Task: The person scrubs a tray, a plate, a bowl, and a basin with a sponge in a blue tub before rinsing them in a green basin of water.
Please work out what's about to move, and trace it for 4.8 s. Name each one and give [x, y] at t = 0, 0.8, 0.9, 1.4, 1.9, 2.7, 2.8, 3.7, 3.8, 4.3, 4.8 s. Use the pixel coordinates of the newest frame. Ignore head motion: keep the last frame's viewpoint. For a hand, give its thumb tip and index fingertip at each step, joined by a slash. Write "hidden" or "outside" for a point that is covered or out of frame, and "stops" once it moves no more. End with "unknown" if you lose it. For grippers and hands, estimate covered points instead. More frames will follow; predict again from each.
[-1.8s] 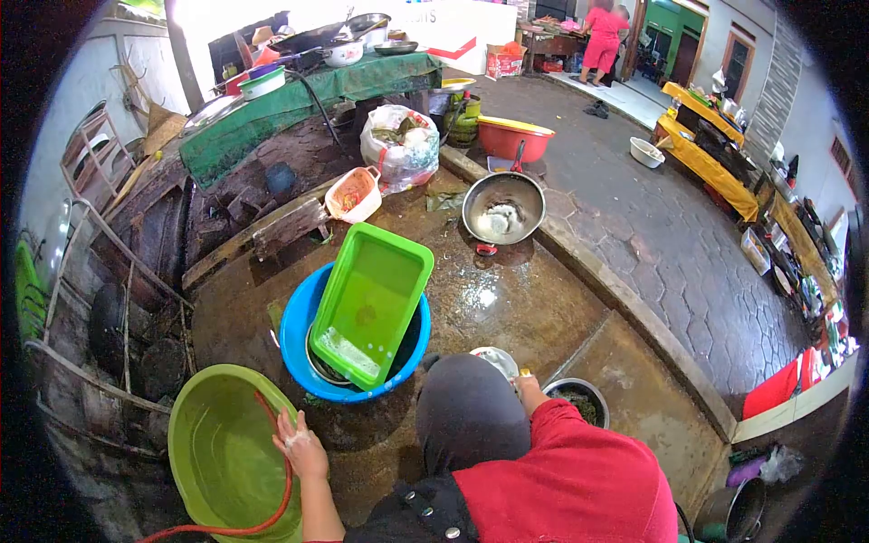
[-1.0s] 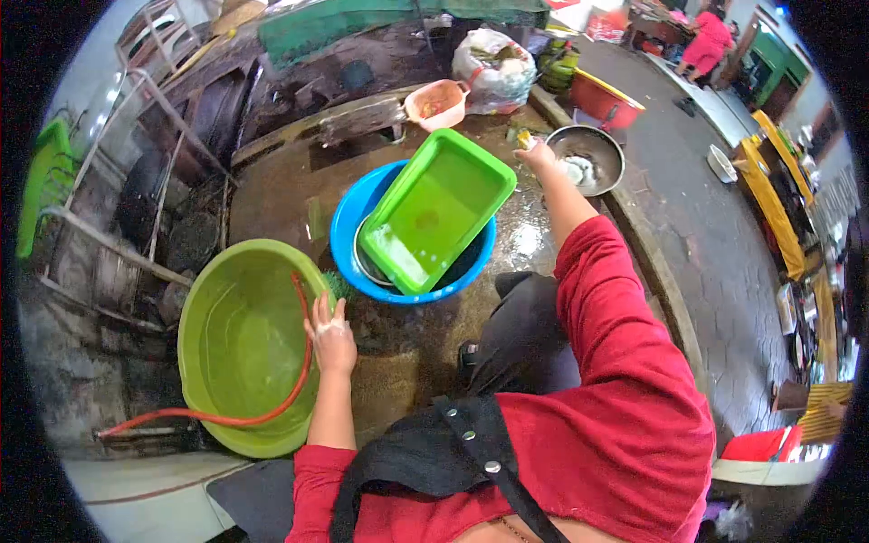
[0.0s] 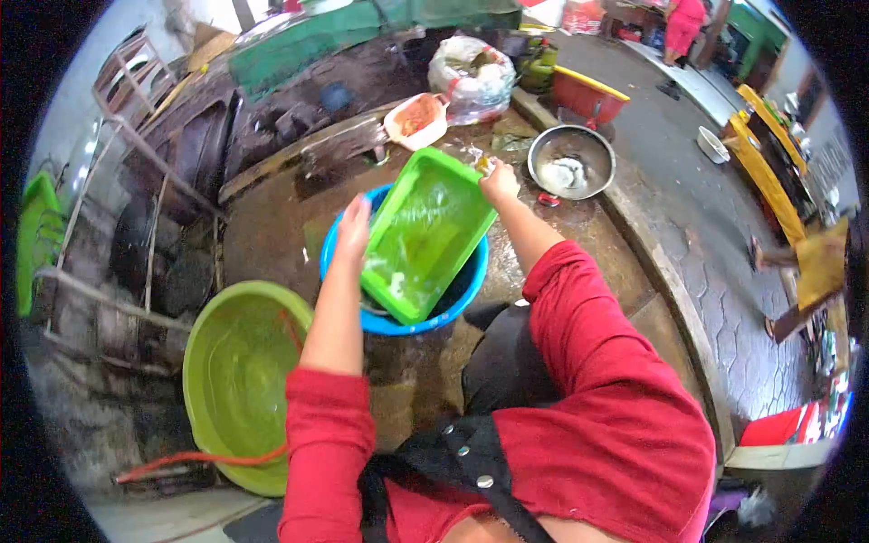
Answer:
green rectangular plastic tray: [426, 236] [405, 226] [410, 230] [392, 259] [365, 249] [392, 292] [393, 292] [410, 304] [412, 305] [424, 301] [429, 308]
soapy yellow sponge: [485, 164] [413, 159] [391, 175] [428, 185] [626, 340] [574, 396] [574, 395] hidden hidden hidden [396, 249]
left hand: [366, 202]/[363, 199] [373, 220]/[359, 175] [370, 207]/[357, 154] [365, 223]/[369, 188] [293, 292]/[282, 276] [337, 352]/[332, 343] [337, 350]/[333, 341] [353, 354]/[340, 344] [353, 352]/[339, 344] [358, 342]/[342, 335] [367, 343]/[352, 335]
right hand: [483, 179]/[495, 165] [423, 174]/[421, 155] [404, 184]/[398, 163] [444, 202]/[423, 170] [621, 341]/[626, 341] [572, 406]/[571, 397] [573, 405]/[572, 400] [563, 414]/[568, 407] [574, 418]/[577, 411] [625, 297]/[623, 298] [391, 260]/[395, 237]

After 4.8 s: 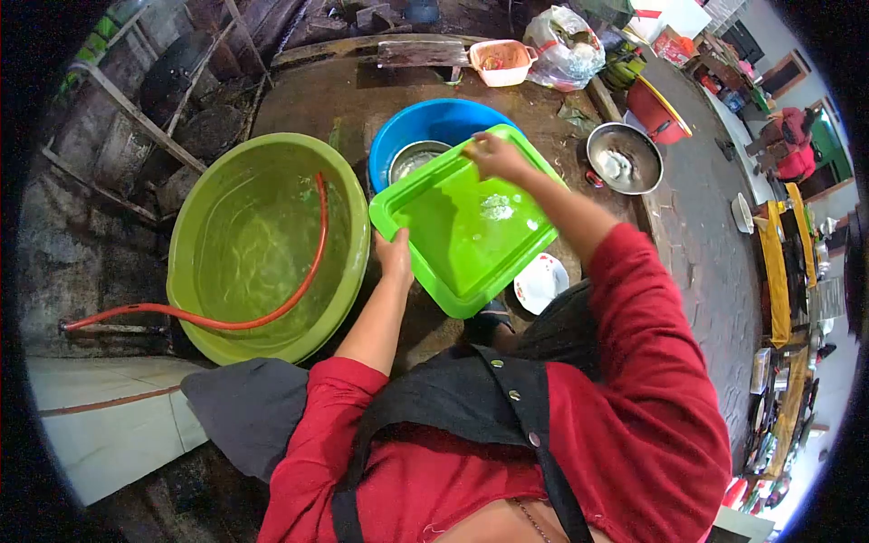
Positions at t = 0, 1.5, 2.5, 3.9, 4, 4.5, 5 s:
soapy yellow sponge: [474, 149] [412, 180] [445, 148] [480, 266] [456, 284] [466, 274] [480, 263]
left hand: [406, 228]/[390, 217] [391, 235]/[391, 231] [385, 232]/[395, 231] [386, 223]/[395, 226] stops
right hand: [467, 156]/[474, 139] [419, 189]/[410, 180] [449, 160]/[440, 147] [485, 273]/[480, 263] [473, 286]/[463, 277] [473, 276]/[470, 276] [479, 268]/[481, 264]

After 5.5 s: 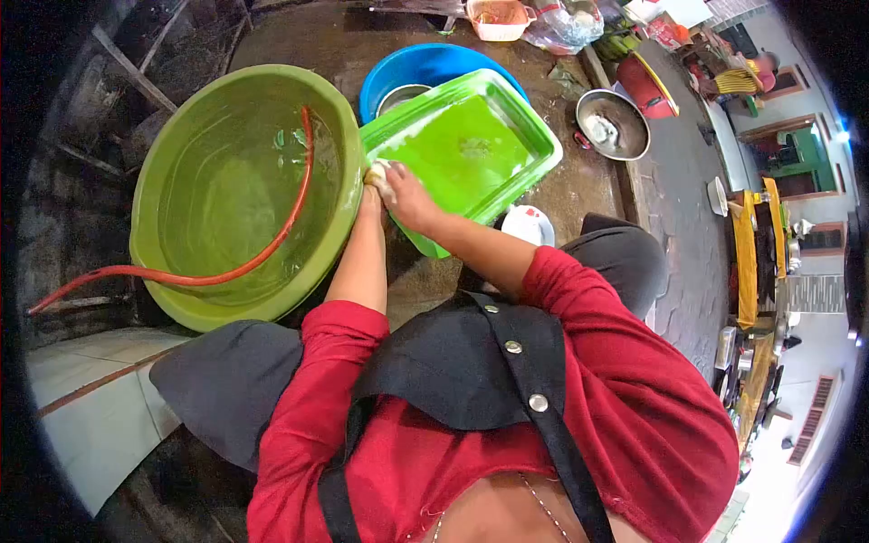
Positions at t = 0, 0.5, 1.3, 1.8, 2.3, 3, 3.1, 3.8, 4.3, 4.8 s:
green rectangular plastic tray: [460, 159] [459, 156] [461, 158] [461, 157] [465, 159] [471, 159] [472, 157] [462, 157] [464, 155] [495, 135]
soapy yellow sponge: [377, 176] [473, 150] [452, 125] [494, 169] [375, 141] [370, 133] [370, 128] [451, 87] [546, 156] [462, 172]
left hand: [374, 155]/[389, 151] [378, 161]/[388, 158] [377, 166]/[384, 164] [376, 161]/[385, 160] [363, 152]/[368, 148] [385, 159]/[376, 157] [385, 160]/[379, 156] [388, 160]/[382, 156] [395, 156]/[373, 152] [424, 120]/[400, 104]
right hand: [390, 191]/[390, 173] [461, 169]/[465, 147] [447, 132]/[452, 122] [490, 174]/[488, 168] [387, 164]/[382, 133] [389, 141]/[381, 127] [389, 137]/[377, 125] [457, 99]/[451, 92] [538, 163]/[537, 159] [460, 184]/[463, 175]

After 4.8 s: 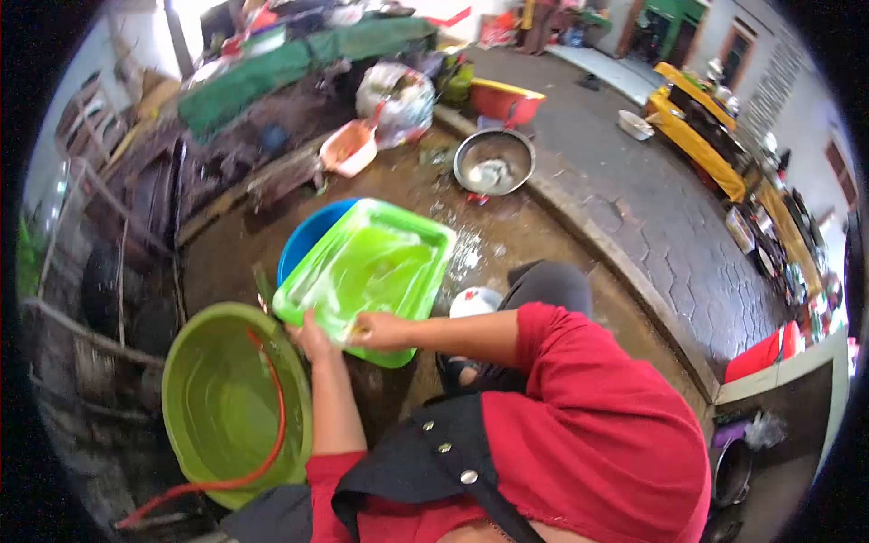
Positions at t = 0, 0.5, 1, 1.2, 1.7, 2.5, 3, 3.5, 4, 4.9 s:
green rectangular plastic tray: [369, 280] [365, 285] [369, 265] [344, 248] [317, 231] [321, 252] [309, 268] [329, 270] [331, 276] [329, 289]
soapy yellow sponge: [353, 331] [334, 269] [352, 179] [358, 147] [311, 220] [378, 178] [304, 165] [304, 187] [376, 179] [264, 212]
left hand: [312, 307]/[294, 303] [284, 283]/[247, 281] [331, 262]/[319, 266] [317, 230]/[308, 238] [282, 224]/[286, 225] [276, 297]/[271, 274] [283, 306]/[273, 290] [293, 310]/[289, 300] [288, 322]/[281, 303] [286, 318]/[277, 303]
right hand: [353, 342]/[359, 330] [360, 287]/[342, 272] [361, 204]/[352, 184] [357, 164]/[364, 147] [316, 258]/[304, 238] [374, 178]/[371, 172] [320, 188]/[319, 159] [327, 190]/[322, 171] [368, 179]/[375, 178] [290, 253]/[272, 230]

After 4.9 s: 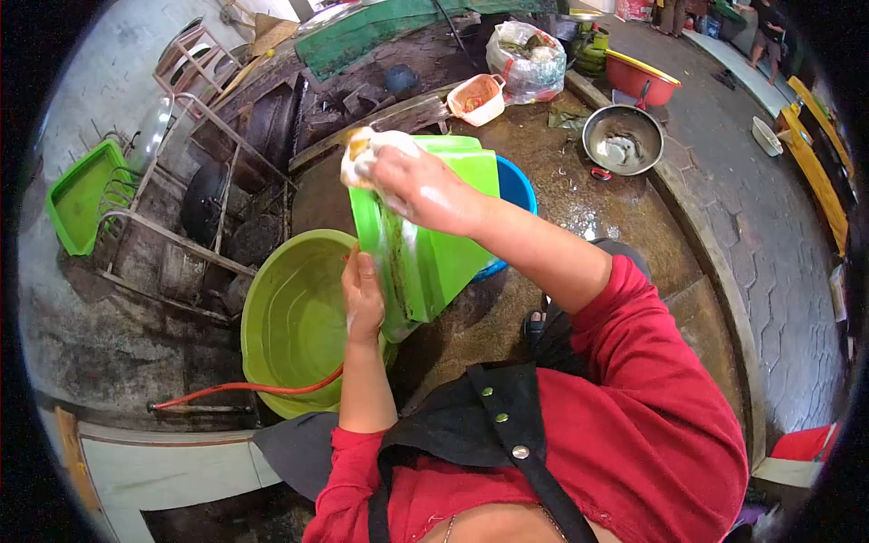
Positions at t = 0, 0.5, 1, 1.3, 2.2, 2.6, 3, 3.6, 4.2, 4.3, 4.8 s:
green rectangular plastic tray: [424, 233] [368, 232] [433, 219] [471, 196] [374, 151] [340, 173] [345, 187] [428, 163] [588, 198] [601, 219] [623, 248]
soapy yellow sponge: [364, 152] [390, 305] [400, 137] [491, 125] [448, 184] [401, 221] [433, 161] [478, 94] [646, 251] [642, 278] [627, 298]
left hand: [374, 254]/[371, 238] [329, 243]/[346, 236] [376, 254]/[369, 237] [377, 269]/[375, 253] [348, 226]/[336, 206] [322, 197]/[318, 186] [291, 229]/[293, 211] [407, 182]/[407, 164] [578, 211]/[591, 203] [561, 205]/[580, 187] [358, 276]/[349, 267]
right hand: [386, 194]/[370, 170] [421, 324]/[401, 322] [414, 145]/[413, 137] [492, 127]/[493, 122] [441, 177]/[431, 180] [409, 228]/[409, 209] [428, 176]/[430, 159] [472, 84]/[460, 90] [638, 219]/[628, 214] [640, 247]/[634, 242] [625, 285]/[628, 282]

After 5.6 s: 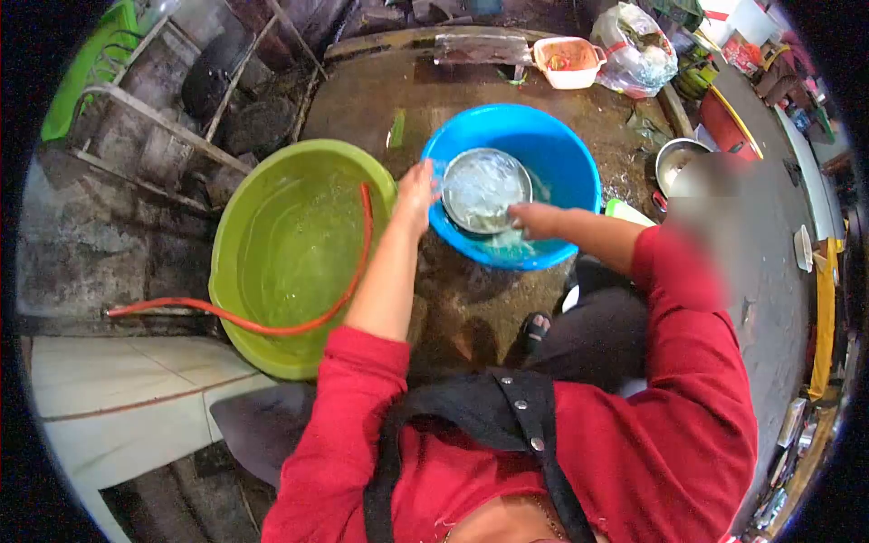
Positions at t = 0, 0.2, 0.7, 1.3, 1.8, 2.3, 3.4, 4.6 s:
soapy yellow sponge: [515, 216] [500, 223] [481, 222] [452, 187] [441, 194] [432, 224] [418, 212] [456, 199]
stainless steel bowl: [485, 190] [485, 190] [488, 183] [483, 182] [414, 208] [412, 199] [460, 197] [496, 223]
left hand: [430, 160]/[432, 163] [443, 194]/[436, 183] [451, 196]/[445, 186] [444, 170]/[422, 170] [362, 213]/[347, 194] [351, 191]/[342, 173] [397, 189]/[388, 175] [413, 191]/[431, 204]
right hand: [526, 236]/[512, 218] [496, 231]/[496, 225] [483, 222]/[484, 219] [437, 195]/[437, 187] [440, 221]/[433, 206] [445, 240]/[430, 223] [415, 228]/[417, 218] [454, 234]/[447, 194]

